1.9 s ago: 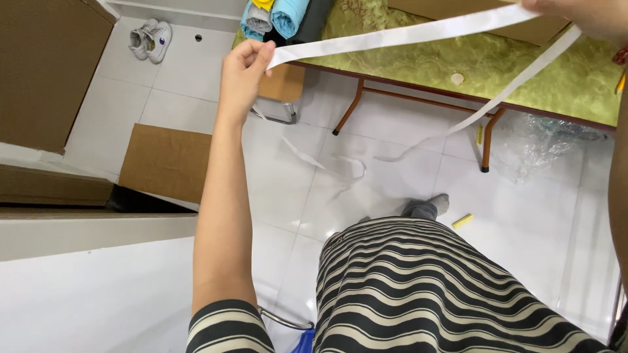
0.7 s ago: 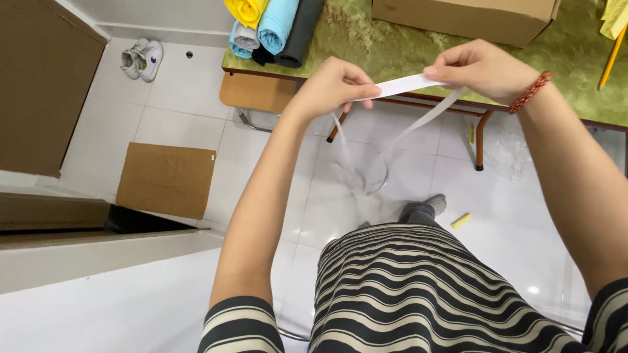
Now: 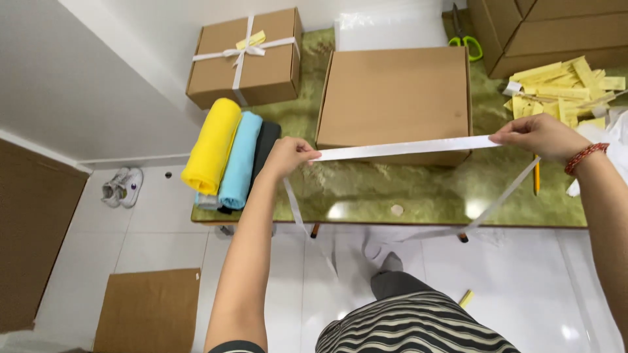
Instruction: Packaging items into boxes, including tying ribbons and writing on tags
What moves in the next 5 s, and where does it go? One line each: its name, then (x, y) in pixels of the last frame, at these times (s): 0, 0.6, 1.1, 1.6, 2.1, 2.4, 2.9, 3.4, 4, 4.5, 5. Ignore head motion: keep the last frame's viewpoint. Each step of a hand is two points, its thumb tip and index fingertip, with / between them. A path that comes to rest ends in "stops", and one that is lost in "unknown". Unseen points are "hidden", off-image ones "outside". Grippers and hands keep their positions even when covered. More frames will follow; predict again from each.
long white satin ribbon: (404, 148) (398, 107) (394, 103) (395, 107) (309, 157) (311, 155) (327, 173) (428, 108) (401, 124) (398, 122) (397, 129)
plain brown cardboard box: (394, 103) (394, 103) (395, 121) (398, 124) (421, 99) (410, 81) (411, 74) (405, 65) stops
left hand: (320, 155)/(315, 163) (318, 104)/(319, 112) (320, 100)/(322, 104) (317, 108)/(319, 115) (313, 112)/(314, 108) (304, 108)/(302, 110) (298, 116)/(304, 118) (362, 122)/(358, 124) (403, 122)/(399, 127) (400, 124)/(397, 129) (390, 139)/(388, 134)
right hand: (491, 138)/(496, 148) (478, 102)/(477, 111) (469, 104)/(467, 111) (469, 108)/(466, 112) (485, 98)/(483, 94) (485, 85)/(486, 83) (495, 81)/(488, 91) (418, 110)/(416, 117) (388, 127)/(390, 134) (398, 122)/(403, 124) (395, 126)/(401, 128)

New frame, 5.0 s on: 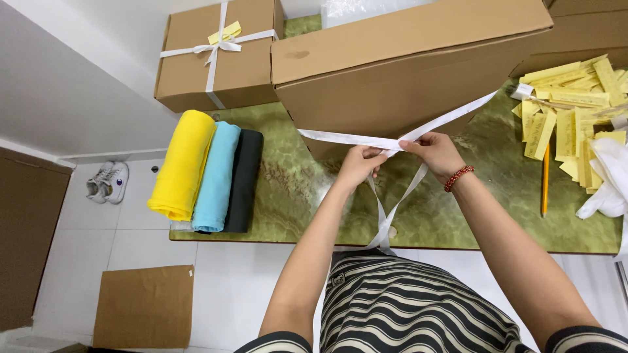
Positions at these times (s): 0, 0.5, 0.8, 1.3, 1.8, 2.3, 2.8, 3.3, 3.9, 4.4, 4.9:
long white satin ribbon: (395, 145) (393, 135) (388, 134) (385, 133) (391, 125) (385, 134) (389, 130) (393, 119) (393, 119) (391, 118) (390, 127)
left hand: (388, 156)/(385, 148) (374, 112)/(403, 103) outside outside outside outside (402, 107)/(393, 102) (415, 48)/(386, 52) (404, 27)/(386, 32) (413, 36)/(403, 4) (409, 84)/(395, 18)
right hand: (393, 142)/(401, 143) (393, 142)/(399, 144) (391, 142)/(393, 147) (393, 137)/(398, 144) (392, 130)/(394, 138) (391, 130)/(403, 145) (391, 131)/(395, 138) (396, 128)/(391, 137) (391, 138)/(388, 138) (386, 136)/(386, 144) (384, 154)/(383, 157)

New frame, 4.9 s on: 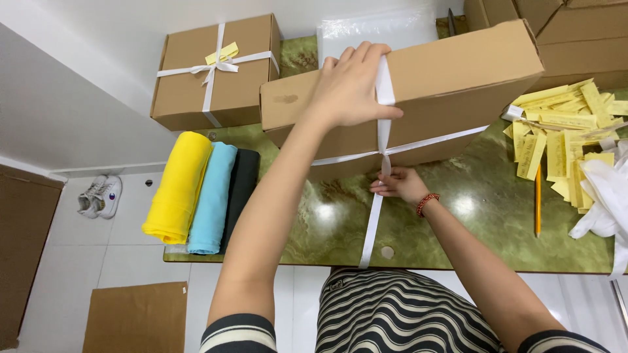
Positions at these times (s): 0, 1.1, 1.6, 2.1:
long white satin ribbon: (384, 152) (317, 216) (347, 154) (376, 110)
plain brown cardboard box: (397, 100) (348, 192) (377, 162) (397, 138)
left hand: (401, 116)/(386, 53) (296, 186)/(324, 109) (357, 192)/(367, 123) (385, 187)/(396, 144)
right hand: (379, 175)/(377, 178) (401, 140)/(393, 135) (424, 39)/(415, 37) (418, 53)/(410, 52)

